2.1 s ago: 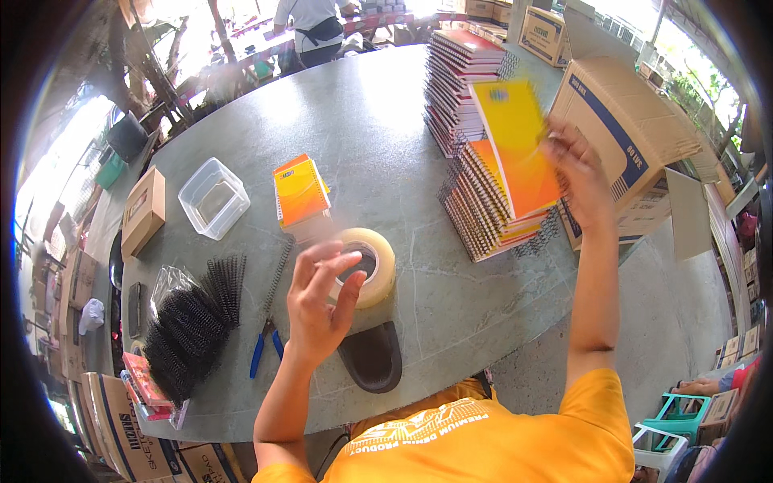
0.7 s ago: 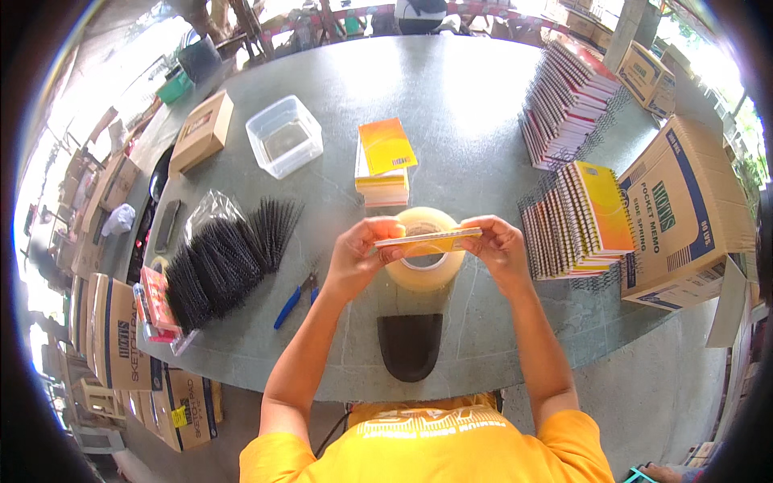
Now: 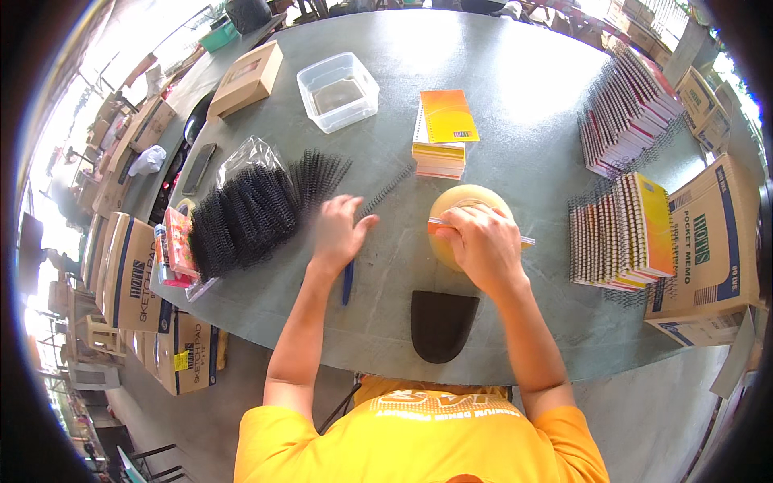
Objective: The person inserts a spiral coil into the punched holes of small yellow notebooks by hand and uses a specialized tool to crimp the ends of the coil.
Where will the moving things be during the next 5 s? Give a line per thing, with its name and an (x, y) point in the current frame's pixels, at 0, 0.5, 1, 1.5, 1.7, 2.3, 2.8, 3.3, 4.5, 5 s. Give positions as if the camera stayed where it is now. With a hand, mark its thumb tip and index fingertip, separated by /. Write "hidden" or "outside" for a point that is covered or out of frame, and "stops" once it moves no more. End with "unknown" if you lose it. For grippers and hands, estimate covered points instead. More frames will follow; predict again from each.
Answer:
yellow-orange pocket notebook: (481, 234) (486, 228) (485, 229) (483, 231) (483, 233) (491, 237) (485, 237) (488, 233) (500, 240) (504, 247)
black spiral coil: (380, 197) (368, 242) (398, 235) (399, 227) (402, 223) (417, 225) (431, 226) (447, 215) (483, 235) (489, 240)
dark rounded rubber pad: (442, 325) (442, 325) (442, 325) (442, 325) (442, 325) (413, 245) (446, 263) (464, 258) (459, 323) (459, 323)
left hand: (370, 217)/(359, 202) (372, 193)/(382, 186) (426, 223)/(425, 214) (425, 231)/(416, 215) (425, 225)/(416, 210) (410, 238)/(394, 214) (430, 262)/(452, 236) (446, 254)/(476, 233) (474, 253)/(481, 224) (488, 241)/(487, 228)
right hand: (439, 232)/(447, 235) (451, 225)/(454, 220) (448, 225)/(447, 220) (443, 222)/(450, 209) (441, 224)/(449, 213) (496, 244)/(497, 231) (490, 245)/(487, 230) (490, 247)/(487, 229) (494, 249)/(490, 231) (498, 253)/(503, 237)

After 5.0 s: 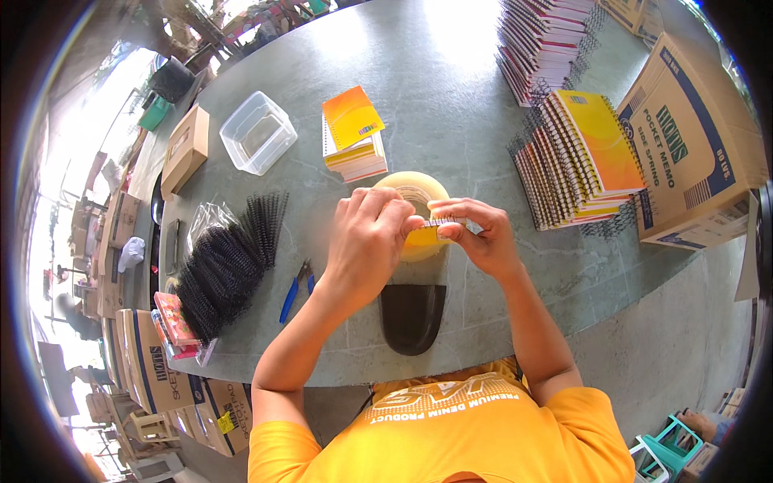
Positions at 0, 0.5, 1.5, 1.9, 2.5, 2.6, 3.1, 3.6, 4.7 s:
yellow-orange pocket notebook: (420, 228) (425, 223) (414, 244) (651, 98) (604, 140) stops
black spiral coil: (413, 223) (415, 213) (399, 242) (458, 209) (577, 140) stops
left hand: (415, 225)/(409, 211) (420, 229)/(411, 206) (445, 240)/(445, 226) (399, 230)/(390, 220) (423, 250)/(415, 244) (475, 319)/(466, 307) (606, 409)/(593, 392) (595, 404)/(579, 389) (592, 390)/(574, 380)
right hand: (436, 231)/(434, 213) (442, 222)/(435, 206) (436, 238)/(428, 222) (648, 148)/(651, 115) (588, 195)/(597, 172) (535, 238)/(541, 228) (306, 334)/(333, 338) (310, 348)/(331, 341) (314, 351)/(328, 343)

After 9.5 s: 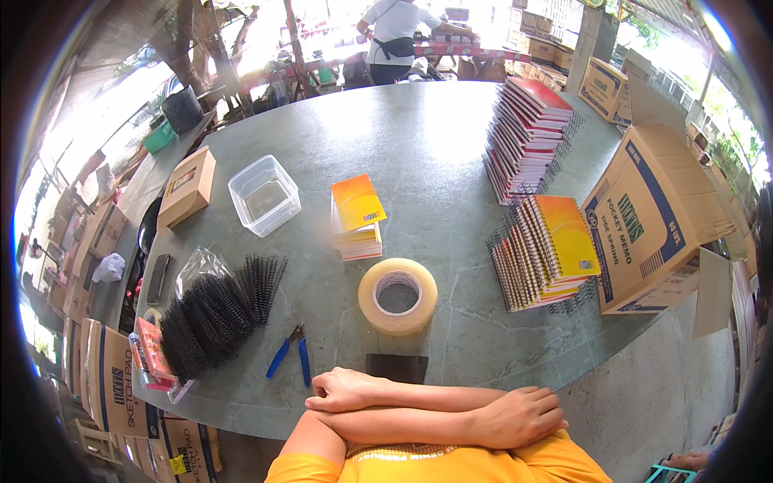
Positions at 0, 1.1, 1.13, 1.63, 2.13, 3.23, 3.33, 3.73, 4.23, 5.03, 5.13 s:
yellow-orange pocket notebook: (358, 202) (358, 202) (358, 202) (358, 202) (358, 202) (359, 223) (367, 238) (393, 280) (399, 281) (405, 290) (407, 293)
left hand: (559, 432)/(546, 423) (519, 429)/(528, 419) (519, 430)/(528, 419) (534, 435)/(537, 424) (513, 432)/(527, 422) (346, 250)/(350, 231) (359, 266)/(361, 252) (370, 293)/(364, 274) (394, 292)/(385, 278) (281, 305)/(273, 299) (284, 304)/(276, 301)
right hand: (310, 405)/(324, 399) (310, 408)/(303, 395) (310, 409)/(302, 395) (305, 409)/(299, 405) (301, 406)/(297, 403) (404, 325)/(399, 314) (405, 298)/(404, 280) (417, 284)/(418, 270) (409, 290)/(415, 273) (376, 294)/(378, 291) (371, 295)/(378, 292)

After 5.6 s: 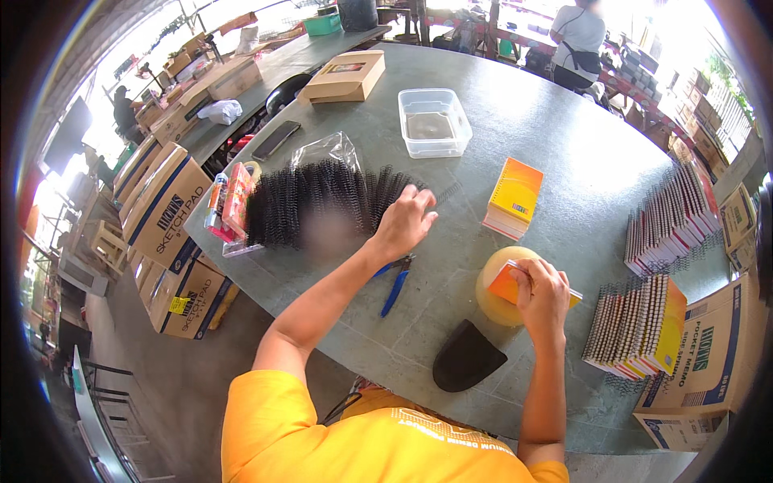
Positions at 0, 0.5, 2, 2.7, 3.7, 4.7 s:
black spiral coil: hidden (437, 358) (469, 267) (473, 265) (468, 260) hidden
dark rounded rubber pad: (466, 357) (466, 357) (466, 357) (466, 357) (466, 357) (501, 272)
left hand: (435, 213)/(428, 205) outside (490, 268)/(496, 260) (487, 265)/(490, 244) (483, 269)/(481, 254) (470, 258)/(493, 232)
right hand: (517, 270)/(519, 268) (515, 269)/(516, 270) (511, 270)/(511, 268) (495, 267)/(504, 271) (497, 274)/(506, 267) (522, 299)/(528, 281)

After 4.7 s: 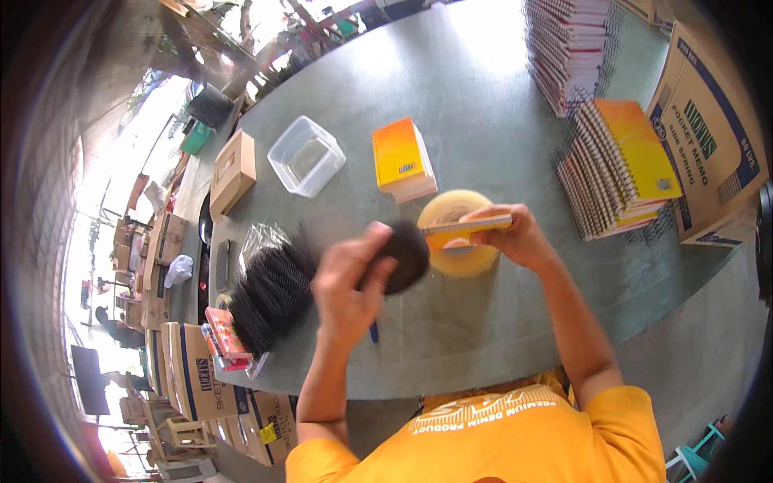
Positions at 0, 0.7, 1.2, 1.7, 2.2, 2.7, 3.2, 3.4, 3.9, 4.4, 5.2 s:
yellow-orange pocket notebook: (466, 231) (457, 231) (455, 235) (448, 242) (467, 234) (457, 242) (482, 188) (639, 86) (637, 143) stops
yellow-orange pocket notebook: (397, 151) (397, 151) (397, 151) (397, 151) (397, 151) (397, 151) (397, 151) (397, 151) (397, 151) (397, 151) (456, 220)
black spiral coil: hidden (424, 229) (453, 235) (444, 237) (472, 230) (460, 238) (518, 161) (569, 151) (659, 138) stops
dark rounded rubber pad: (394, 258) (446, 269) (464, 262) (466, 313) stops
left hand: (379, 257)/(372, 224) (436, 268)/(448, 238) (444, 255)/(454, 227) (468, 286)/(466, 259) (478, 242)/(473, 225) (488, 238)/(492, 229) (442, 183)/(425, 137) (628, 151)/(667, 113) (641, 212)/(664, 188) (401, 172)/(392, 152) (432, 241)/(420, 221)
right hand: (468, 241)/(461, 222) (469, 244)/(459, 225) (467, 247)/(453, 228) (472, 239)/(460, 221) (479, 244)/(471, 230) (484, 246)/(479, 237) (524, 199)/(499, 185) (536, 205)/(507, 203) (532, 209)/(496, 222) (531, 210)/(506, 222) (476, 230)/(477, 200)

